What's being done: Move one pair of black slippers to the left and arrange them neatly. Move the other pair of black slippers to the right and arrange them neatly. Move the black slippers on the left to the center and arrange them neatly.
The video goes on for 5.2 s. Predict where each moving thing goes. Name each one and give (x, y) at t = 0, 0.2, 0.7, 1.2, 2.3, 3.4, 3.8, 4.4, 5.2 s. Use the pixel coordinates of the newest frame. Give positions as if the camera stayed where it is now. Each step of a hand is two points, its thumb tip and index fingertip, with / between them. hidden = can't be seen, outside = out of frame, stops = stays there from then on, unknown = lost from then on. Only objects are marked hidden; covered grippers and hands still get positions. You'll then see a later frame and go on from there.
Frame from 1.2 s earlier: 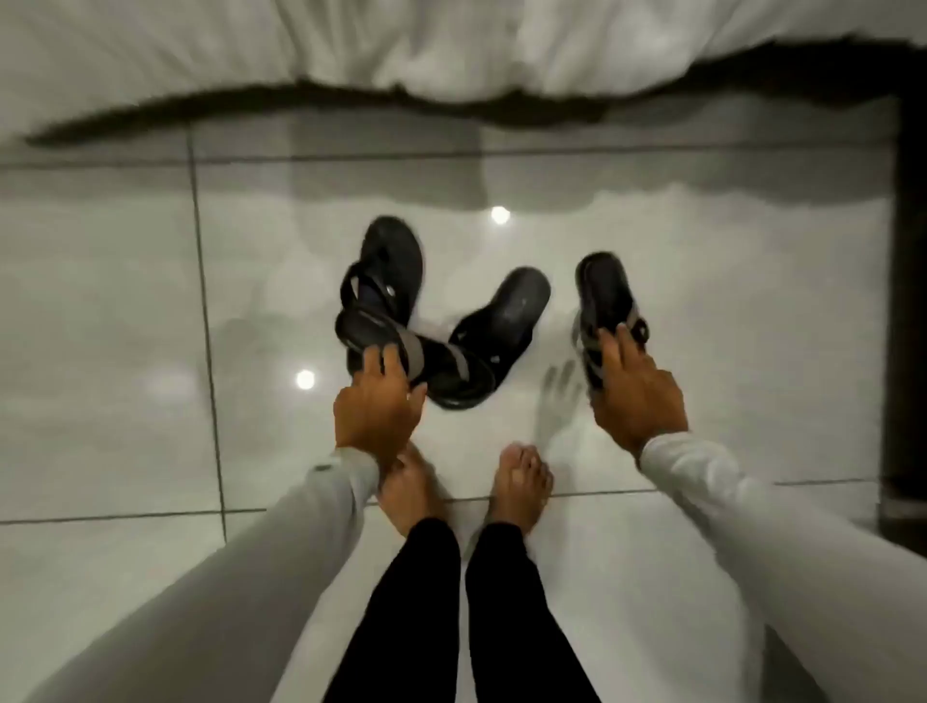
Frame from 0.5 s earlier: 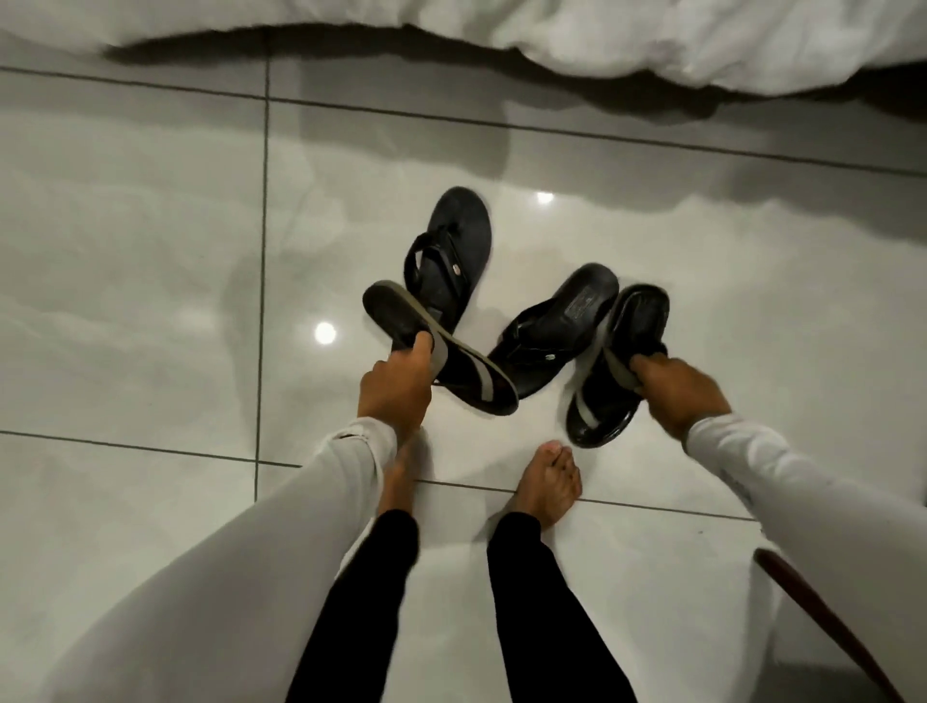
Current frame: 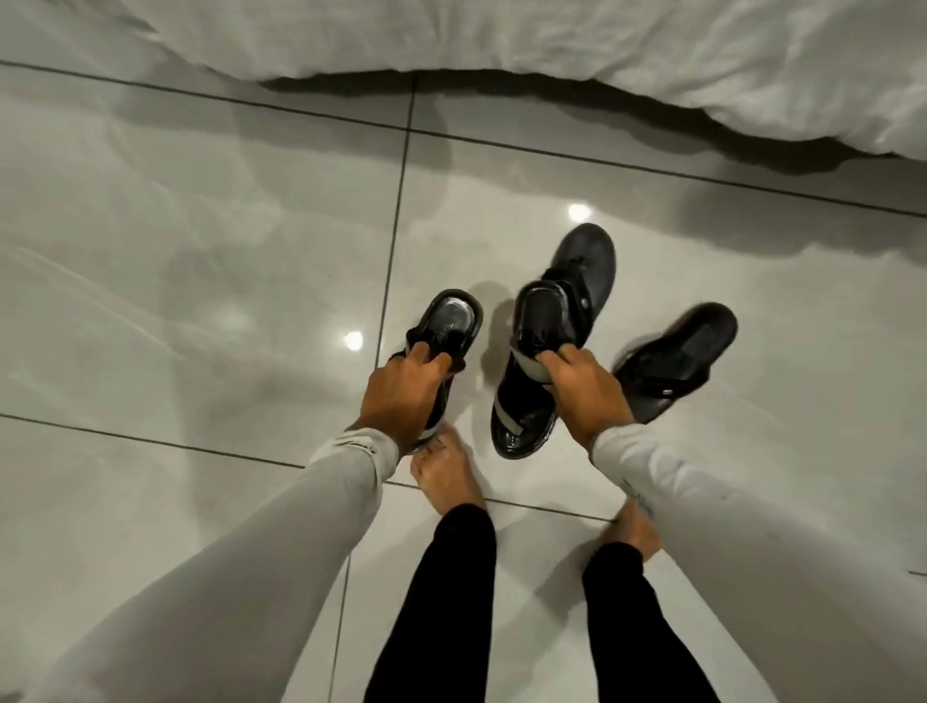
black sandal with grey straps: (433, 361) (406, 341) (392, 317) stops
black sandal with grey straps: (532, 370) (478, 342) (458, 326) stops
black flip-flop: (579, 287) (579, 287) (579, 287) (581, 314) (699, 325) (629, 318) (726, 313) (816, 307) (836, 311)
black flip-flop: (676, 362) (676, 362) (676, 362) (665, 385) (615, 340) (734, 346) (828, 324) outside outside
left hand: (441, 382)/(440, 362) (405, 354)/(402, 336) (483, 340)/(481, 317) (561, 292)/(561, 266) (548, 322)/(534, 303) (644, 344)/(606, 353) (735, 341)/(710, 354) (845, 331)/(792, 349) (584, 375)/(563, 310)
right hand: (558, 392)/(545, 367) (484, 360)/(475, 332) (612, 398)/(621, 351) (663, 423)/(661, 400) (637, 391)/(629, 377) (731, 377)/(729, 377) (827, 371)/(820, 358) outside (664, 364)/(688, 295)

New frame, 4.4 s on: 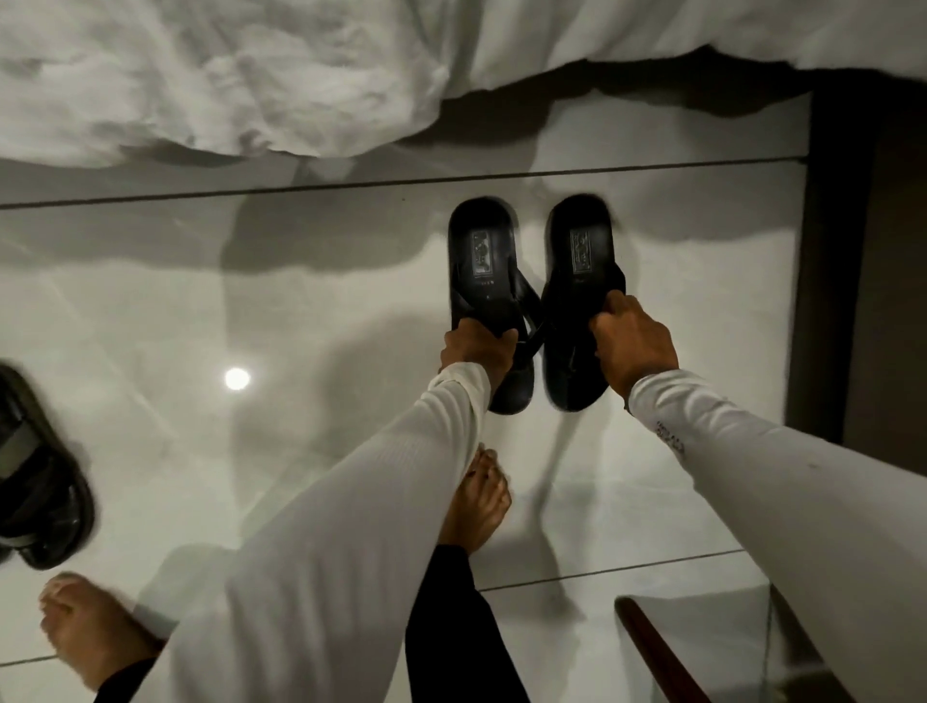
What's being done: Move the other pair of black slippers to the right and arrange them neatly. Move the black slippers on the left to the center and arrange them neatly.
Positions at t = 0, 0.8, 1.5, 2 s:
black sandal with grey straps: (35, 471) (35, 471) (27, 460) (43, 397)
black flip-flop: (581, 302) (423, 374) hidden hidden
left hand: (515, 328)/(490, 352) (84, 525)/(24, 446) outside outside
right hand: (607, 340)/(602, 333) (209, 470)/(204, 376) outside (5, 436)/outside

